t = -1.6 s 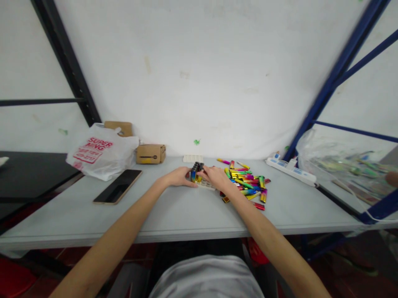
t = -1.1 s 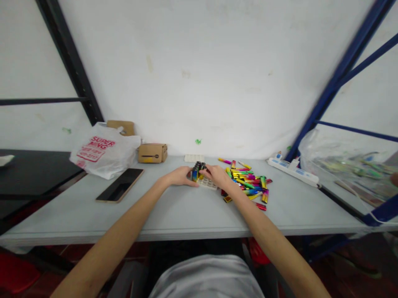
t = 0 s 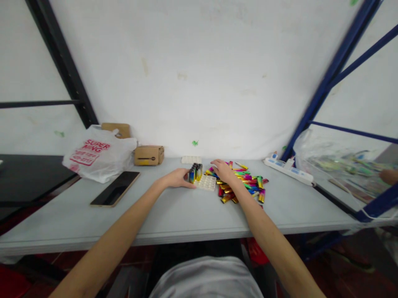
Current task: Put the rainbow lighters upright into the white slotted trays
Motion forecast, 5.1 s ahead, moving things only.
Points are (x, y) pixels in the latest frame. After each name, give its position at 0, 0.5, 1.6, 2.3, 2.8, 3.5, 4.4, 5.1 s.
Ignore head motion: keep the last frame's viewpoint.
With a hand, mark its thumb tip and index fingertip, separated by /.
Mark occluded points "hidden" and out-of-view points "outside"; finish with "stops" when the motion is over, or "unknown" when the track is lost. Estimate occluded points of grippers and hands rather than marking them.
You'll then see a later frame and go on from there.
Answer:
pink rainbow lighter: hidden (215, 172) (215, 164) hidden hidden (199, 174) stops
right hand: (214, 165)/(211, 164) (214, 171)/(210, 171) (214, 157)/(212, 155) unknown

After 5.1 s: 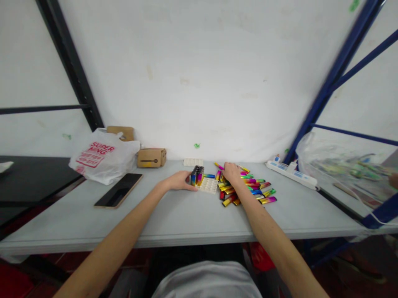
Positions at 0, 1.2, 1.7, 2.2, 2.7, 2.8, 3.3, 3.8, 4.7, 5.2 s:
purple rainbow lighter: (220, 167) (209, 168) (206, 170) (203, 171) (203, 177) (203, 176) (201, 178) (200, 177) hidden hidden
right hand: (224, 168)/(225, 168) (209, 160)/(206, 171) unknown

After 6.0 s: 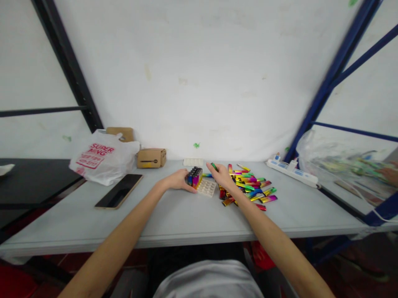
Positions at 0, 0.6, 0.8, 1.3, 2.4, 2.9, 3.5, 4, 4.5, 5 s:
green rainbow lighter: (215, 167) (211, 167) (206, 175) (205, 176) (204, 176) (205, 175) (204, 176) (205, 176) hidden hidden
blue rainbow lighter: (208, 175) hidden hidden hidden (213, 169) (217, 169) (215, 167) (211, 167) (209, 174) (208, 175)
right hand: (208, 165)/(215, 173) (206, 167)/(207, 172) (203, 171)/(207, 177) (204, 174)/(206, 178) (212, 171)/(211, 168) (214, 159)/(211, 162) (210, 166)/(213, 174) (206, 165)/(206, 169) (202, 175)/(204, 172) (201, 177)/(204, 177)

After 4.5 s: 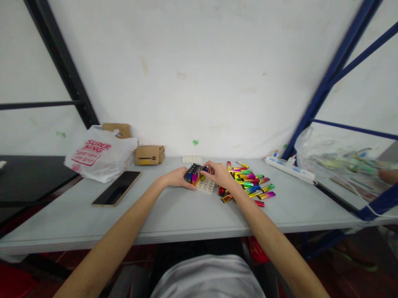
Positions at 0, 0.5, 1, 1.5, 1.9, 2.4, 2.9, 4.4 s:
red-gold lighter: hidden hidden hidden hidden hidden (226, 161) (223, 164) (207, 174)
right hand: (201, 172)/(203, 169) (200, 173)/(203, 174) (200, 174)/(204, 175) (205, 167)/(209, 164) (227, 162)/(228, 161) (225, 154)/(222, 156) (216, 160)/(221, 169) (202, 175)/(204, 176)

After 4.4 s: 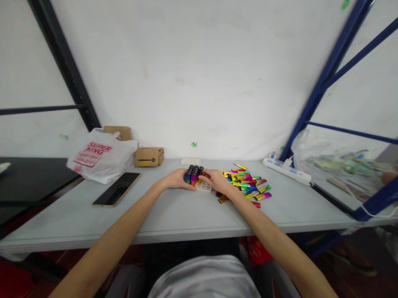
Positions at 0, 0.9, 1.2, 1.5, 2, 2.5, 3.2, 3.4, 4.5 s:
silver-gold lighter: (240, 166) (238, 163) (238, 158) (222, 158) (219, 167) (206, 178) (201, 175) stops
right hand: (200, 177)/(202, 178) (237, 164)/(240, 161) (235, 159)/(235, 161) (219, 155)/(217, 160) (218, 161)/(220, 170) (204, 172)/(207, 174) (197, 181)/(204, 181) (210, 170)/(214, 175) (228, 160)/(227, 161)

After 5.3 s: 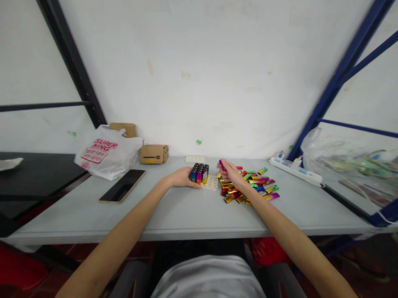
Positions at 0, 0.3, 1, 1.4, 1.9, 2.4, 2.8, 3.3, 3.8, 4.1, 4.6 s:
magenta-gold lighter: (223, 166) (225, 168) (211, 178) (209, 177) (203, 178) (204, 178) (204, 178) (204, 178) stops
silver metallic lighter: hidden hidden hidden hidden hidden hidden hidden (230, 162) (221, 166) (223, 169) (220, 168)
right hand: (221, 160)/(219, 169) (223, 162)/(227, 172) (208, 177)/(212, 179) (204, 179)/(210, 180) (209, 172)/(215, 179) (234, 171)/(231, 170) (233, 171)/(233, 173) (226, 161)/(227, 167) (219, 163)/(218, 169) (222, 163)/(225, 173) (220, 161)/(214, 168)

